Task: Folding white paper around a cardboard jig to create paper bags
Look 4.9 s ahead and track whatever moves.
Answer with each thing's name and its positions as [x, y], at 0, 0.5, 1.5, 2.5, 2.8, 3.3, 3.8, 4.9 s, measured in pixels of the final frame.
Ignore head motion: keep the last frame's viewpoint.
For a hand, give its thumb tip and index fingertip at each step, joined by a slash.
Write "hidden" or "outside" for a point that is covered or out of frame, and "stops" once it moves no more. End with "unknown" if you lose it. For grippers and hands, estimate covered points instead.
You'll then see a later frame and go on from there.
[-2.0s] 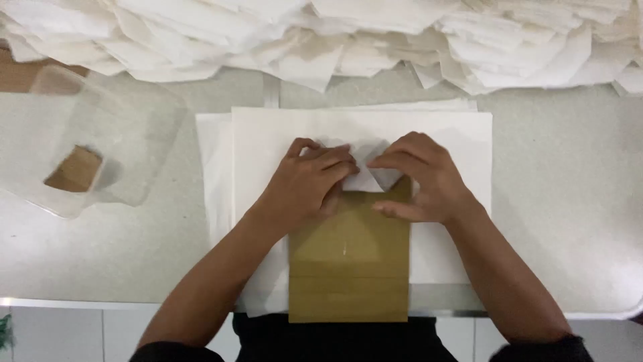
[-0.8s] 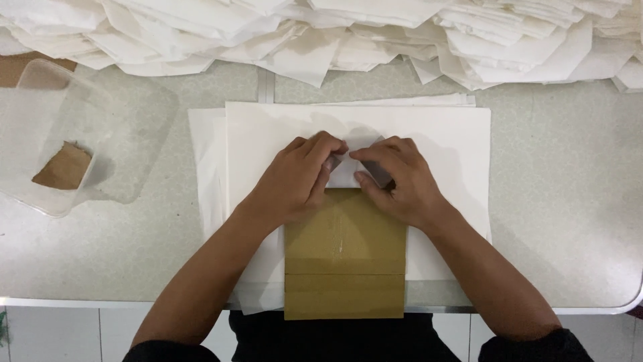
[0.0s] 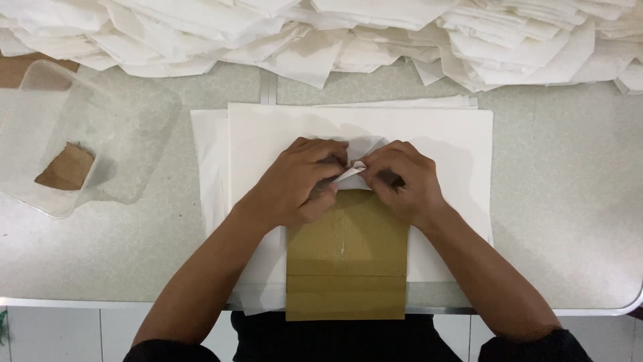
brown cardboard folding jig: [347, 252] [347, 252] [347, 252] [347, 252] [347, 252] [347, 252] [337, 259] [340, 147]
folded white paper bag: [353, 169] [350, 169] [352, 166] [352, 155] [353, 155] [346, 151] [353, 154] [311, 34]
left hand: [338, 185]/[339, 186] [335, 170]/[350, 150] [350, 183]/[341, 176] [338, 148]/[326, 148] [338, 150]/[325, 150] [327, 149]/[328, 144] [331, 148]/[335, 141] [266, 27]/[253, 57]
right hand: [363, 172]/[368, 175] [355, 168]/[356, 158] [364, 179]/[360, 162] [379, 151]/[370, 142] [375, 153]/[368, 145] [355, 168]/[364, 145] [358, 169]/[375, 147] [422, 118]/[430, 74]

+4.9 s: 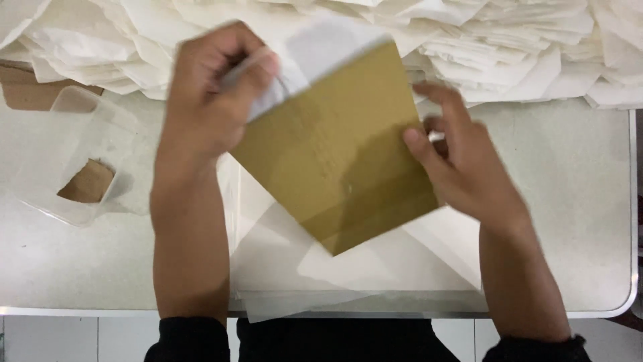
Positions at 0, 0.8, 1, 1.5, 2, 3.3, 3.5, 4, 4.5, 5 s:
brown cardboard folding jig: [337, 146] [333, 165] [340, 169] [370, 211] [361, 258] stops
folded white paper bag: [311, 60] [307, 70] [312, 71] [249, 87] [330, 188] [340, 152] [349, 148] [341, 136] [365, 137] [325, 181]
left hand: [275, 56]/[263, 80] [268, 68]/[266, 88] [273, 71]/[273, 88] [103, 20]/[92, 23] [340, 115]/[324, 137] [286, 83]/[283, 91] [284, 99]/[275, 87] [279, 85]/[275, 67] [279, 103]/[301, 77] [272, 102]/[299, 74]
right hand: [407, 128]/[414, 92] [419, 189]/[437, 157] [422, 197]/[444, 161] [438, 210]/[445, 197] [440, 131]/[414, 123] [428, 64]/[459, 111] [437, 57]/[470, 111] [431, 68]/[452, 101] [447, 130]/[457, 112] [411, 221]/[386, 183]

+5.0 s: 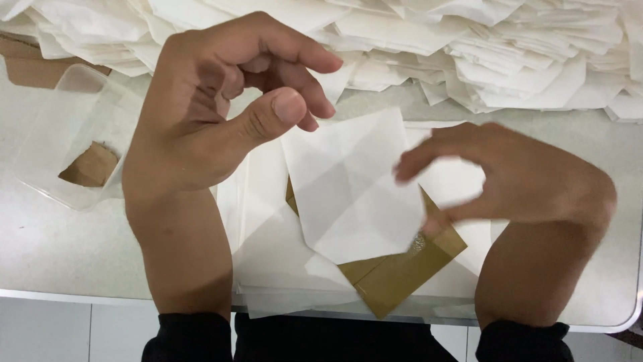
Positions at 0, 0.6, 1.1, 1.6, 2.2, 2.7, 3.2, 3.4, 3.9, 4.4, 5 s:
brown cardboard folding jig: [397, 271] [397, 271] [397, 271] [397, 271] [397, 271] [397, 271] [397, 271] [397, 271] [369, 227] [371, 238] [372, 252]
folded white paper bag: [352, 186] [352, 193] [419, 80] [435, 100] [429, 197] hidden hidden hidden hidden hidden hidden
left hand: [305, 98]/[330, 69] [324, 125]/[323, 87] [309, 111]/[285, 31] [324, 127]/[308, 133] [341, 157]/[303, 156] outside unknown
right hand: [425, 228]/[401, 187] [378, 164]/[383, 100] [489, 89]/[536, 56] [458, 103]/outside [464, 137]/[494, 112] outside unknown

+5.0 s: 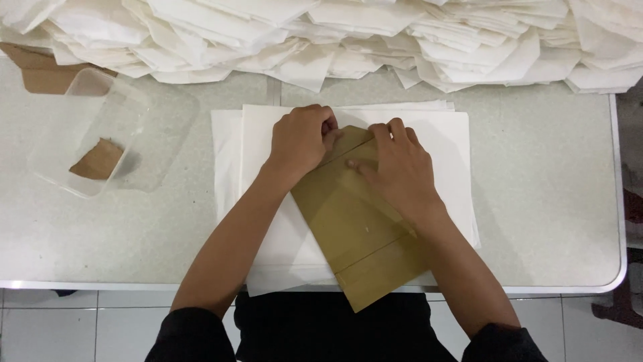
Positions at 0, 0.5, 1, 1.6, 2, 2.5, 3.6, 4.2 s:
brown cardboard folding jig: [360, 219] [359, 218] [350, 189] [396, 242] [367, 169] [360, 137] [358, 122] [362, 130]
left hand: [333, 133]/[332, 131] [328, 120]/[333, 122] [333, 150]/[332, 84] [408, 189]/[417, 175] [344, 127]/[323, 126] [291, 79]/[304, 94] [320, 94]/[312, 89] [326, 101]/[323, 91]
right hand: [359, 166]/[373, 135] [359, 152]/[374, 138] [412, 148]/[411, 159] [630, 214]/[507, 176] [435, 124]/[429, 58] [402, 46]/[374, 39] [419, 135]/[432, 113] [423, 144]/[438, 117]

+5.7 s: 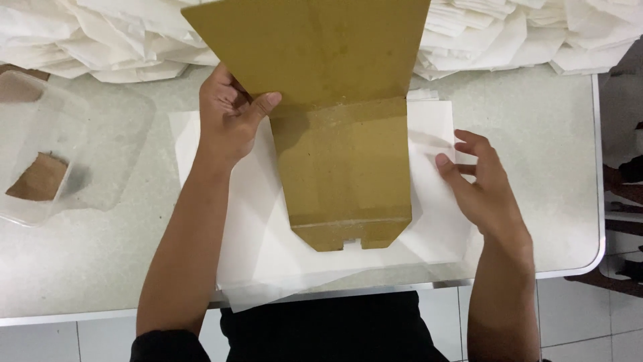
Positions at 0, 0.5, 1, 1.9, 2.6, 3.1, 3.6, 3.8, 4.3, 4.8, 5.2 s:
brown cardboard folding jig: [340, 121] [340, 121] [344, 110] [338, 130] [329, 135] [329, 132] [329, 135] [323, 134] [316, 132] [312, 125] [317, 112]
white paper sheet: [422, 211] [426, 208] [424, 217] [412, 207] [411, 201] [411, 202] [406, 203] [381, 218] [359, 232] [356, 218] [357, 214]
left hand: [279, 94]/[262, 69] [269, 93]/[253, 65] [272, 72]/[253, 30] [295, 98]/[293, 79] [289, 103]/[283, 92] [281, 104]/[278, 94] [283, 102]/[278, 95] [283, 102]/[278, 96] [281, 104]/[279, 96] [282, 104]/[282, 79] [322, 141]/[300, 129]
right hand: [442, 156]/[456, 134] [422, 158]/[451, 119] [410, 160]/[421, 123] [415, 163]/[433, 133] [427, 154]/[429, 168] [431, 151]/[431, 164] [412, 157]/[416, 167] [370, 169]/[374, 169] [343, 164]/[347, 174] [353, 165]/[337, 153] [348, 169]/[344, 150]

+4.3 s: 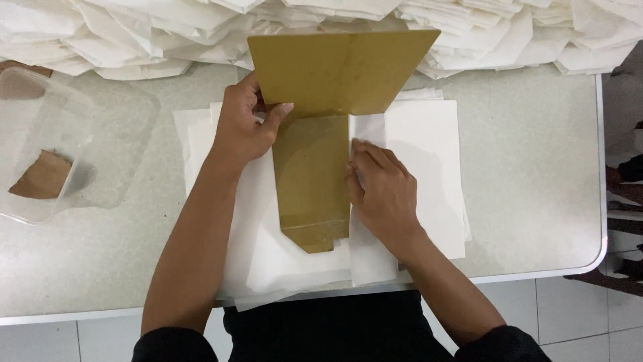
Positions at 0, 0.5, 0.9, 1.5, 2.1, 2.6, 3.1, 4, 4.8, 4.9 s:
brown cardboard folding jig: [321, 131] [317, 124] [322, 111] stops
white paper sheet: [367, 231] [362, 216] [362, 212] [360, 200] [359, 203] stops
left hand: [287, 102]/[285, 94] [289, 102]/[289, 77] [330, 140]/[308, 128] [338, 167]/[329, 167] stops
right hand: [349, 163]/[353, 173] [359, 163]/[343, 152] [354, 168]/[350, 149] [389, 123]/[393, 127] [391, 117]/[392, 122] [392, 163]/[396, 171] [391, 167]/[397, 175] [389, 144]/[395, 152] [389, 135]/[394, 141] [388, 124]/[392, 131]

